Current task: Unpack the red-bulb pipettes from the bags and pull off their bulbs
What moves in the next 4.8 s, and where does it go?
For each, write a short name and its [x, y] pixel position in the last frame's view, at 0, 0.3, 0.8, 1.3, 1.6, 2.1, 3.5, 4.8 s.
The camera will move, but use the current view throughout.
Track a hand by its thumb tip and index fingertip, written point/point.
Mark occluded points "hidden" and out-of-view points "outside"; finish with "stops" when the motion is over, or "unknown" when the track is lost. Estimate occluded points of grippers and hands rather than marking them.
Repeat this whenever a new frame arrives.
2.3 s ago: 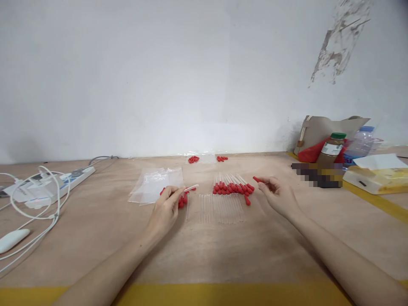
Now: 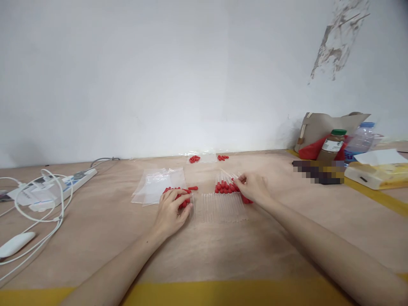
clear pipette tube: [227, 175] [217, 209] [211, 220] [194, 200] [188, 194] [200, 207] hidden hidden
red pipette bulb: [238, 182] [232, 207] [222, 219] [249, 188] [255, 182] [250, 197] hidden hidden
clear pipette tube: hidden hidden hidden hidden hidden hidden [242, 177] [213, 221]
red pipette bulb: hidden hidden hidden hidden hidden hidden [249, 183] [224, 221]
left hand: [190, 204]/[193, 197] [206, 215]/[210, 202] [211, 219]/[212, 220] [189, 203]/[195, 198] [189, 196]/[195, 191] [201, 211]/[202, 207] [192, 208]/[195, 204] [210, 220]/[214, 220]
right hand: [236, 180]/[239, 187] [236, 206]/[235, 208] [225, 220]/[224, 220] [252, 192]/[247, 187] [257, 184]/[256, 180] [249, 195]/[249, 195] [244, 184]/[245, 189] [227, 220]/[225, 221]

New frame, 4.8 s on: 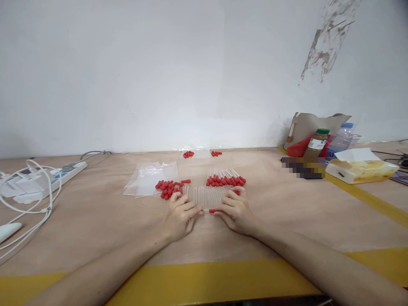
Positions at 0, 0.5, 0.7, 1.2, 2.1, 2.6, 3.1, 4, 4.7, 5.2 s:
clear pipette tube: [203, 211] [188, 190] [184, 183] [191, 198] hidden hidden hidden hidden hidden hidden
red pipette bulb: [214, 211] [242, 178] [248, 174] [249, 186] hidden hidden hidden hidden hidden hidden
clear pipette tube: hidden hidden hidden hidden hidden [236, 175] [234, 175] [203, 208] [205, 208] [186, 184]
red pipette bulb: hidden hidden hidden hidden hidden [245, 181] [245, 177] [214, 207] [220, 207] [248, 179]
left hand: [200, 211]/[204, 211] [182, 196]/[188, 190] [180, 190]/[187, 181] [189, 197]/[191, 200] [190, 204]/[191, 198] [184, 197]/[186, 197] [186, 198]/[191, 189] [198, 208]/[201, 208] [191, 208]/[197, 208] [182, 190]/[189, 184]
right hand: [217, 210]/[215, 211] [243, 183]/[239, 180] [251, 177]/[247, 171] [246, 189]/[249, 187] [245, 183]/[246, 184] [242, 183]/[241, 181] [241, 179]/[237, 176] [216, 207]/[215, 208] [226, 205]/[223, 208] [244, 183]/[242, 178]

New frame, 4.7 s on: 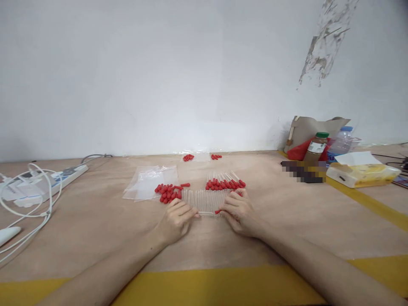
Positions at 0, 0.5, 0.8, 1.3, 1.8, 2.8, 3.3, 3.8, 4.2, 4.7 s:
clear pipette tube: [205, 212] [185, 188] [188, 201] hidden hidden hidden hidden hidden hidden hidden
red pipette bulb: [219, 212] [248, 183] [246, 189] hidden hidden hidden hidden hidden hidden hidden
clear pipette tube: hidden hidden hidden hidden [235, 176] [203, 209] [204, 214] [187, 194] [184, 191] hidden
red pipette bulb: hidden hidden hidden hidden [243, 184] [215, 207] [215, 213] [245, 178] [246, 188] hidden
left hand: [190, 212]/[196, 212] [181, 194]/[188, 188] [185, 197]/[191, 196] [193, 209]/[195, 205] [194, 220]/[194, 199] [202, 213]/[206, 208] [201, 214]/[203, 214] [181, 198]/[186, 195] [180, 194]/[187, 189] [189, 206]/[191, 203]
right hand: [225, 210]/[222, 212] [244, 186]/[241, 181] [244, 188]/[244, 189] [243, 190]/[243, 193] [242, 181]/[246, 186] [221, 207]/[219, 210] [216, 214]/[216, 215] [247, 182]/[243, 179] [244, 189]/[245, 187] [246, 184]/[246, 186]

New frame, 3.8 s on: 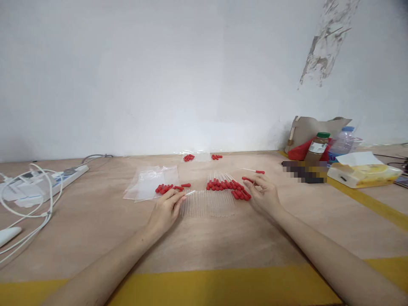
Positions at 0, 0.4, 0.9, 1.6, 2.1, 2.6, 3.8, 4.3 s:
red pipette bulb: [246, 178] [247, 189] hidden hidden hidden hidden hidden hidden
clear pipette tube: [249, 170] [249, 170] [249, 170] [243, 165] [234, 167] [213, 213] [183, 192] [186, 202]
red pipette bulb: [260, 172] [260, 172] [260, 172] [257, 167] [251, 170] [223, 210] [241, 187] [243, 190]
left hand: [182, 199]/[186, 195] [181, 195]/[188, 189] [190, 206]/[191, 204] [195, 219]/[194, 199] [197, 218]/[192, 186] [203, 215]/[207, 211] [180, 198]/[187, 191] [183, 197]/[189, 195]
right hand: [248, 182]/[244, 179] [245, 189]/[245, 187] [247, 184]/[247, 187] [253, 168]/[253, 168] [248, 170]/[246, 170] [221, 212]/[215, 209] [242, 191]/[237, 185] [241, 188]/[240, 187]

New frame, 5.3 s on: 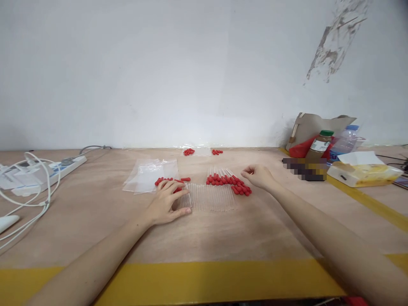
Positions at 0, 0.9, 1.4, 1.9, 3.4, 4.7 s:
clear pipette tube: hidden [220, 174] [202, 206] [203, 209] [191, 197] hidden
red pipette bulb: hidden [231, 177] [213, 206] [214, 209] [240, 183] hidden
left hand: [190, 210]/[192, 193] [186, 196]/[187, 178] [202, 210]/[206, 204] [202, 210]/[202, 210] [194, 201]/[196, 194] [186, 207]/[193, 194]
right hand: [243, 173]/[243, 175] [228, 178]/[230, 178] [215, 206]/[212, 204] [220, 208]/[216, 210] [239, 182]/[239, 182] [235, 172]/[241, 175]

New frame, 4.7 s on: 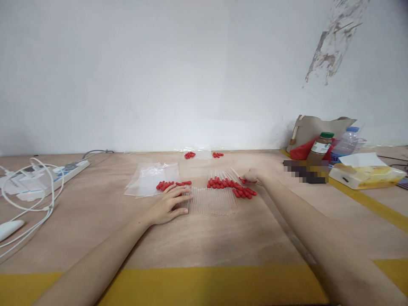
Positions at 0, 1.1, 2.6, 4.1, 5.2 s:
clear pipette tube: [236, 173] [206, 213] [188, 201] hidden hidden
red pipette bulb: [244, 180] [216, 212] [247, 188] hidden hidden
left hand: [187, 211]/[194, 198] [202, 213]/[204, 214] [196, 206]/[196, 193] [192, 212]/[194, 200] [201, 214]/[204, 215]
right hand: [236, 175]/[242, 178] [218, 212]/[219, 213] [242, 185]/[244, 186] unknown

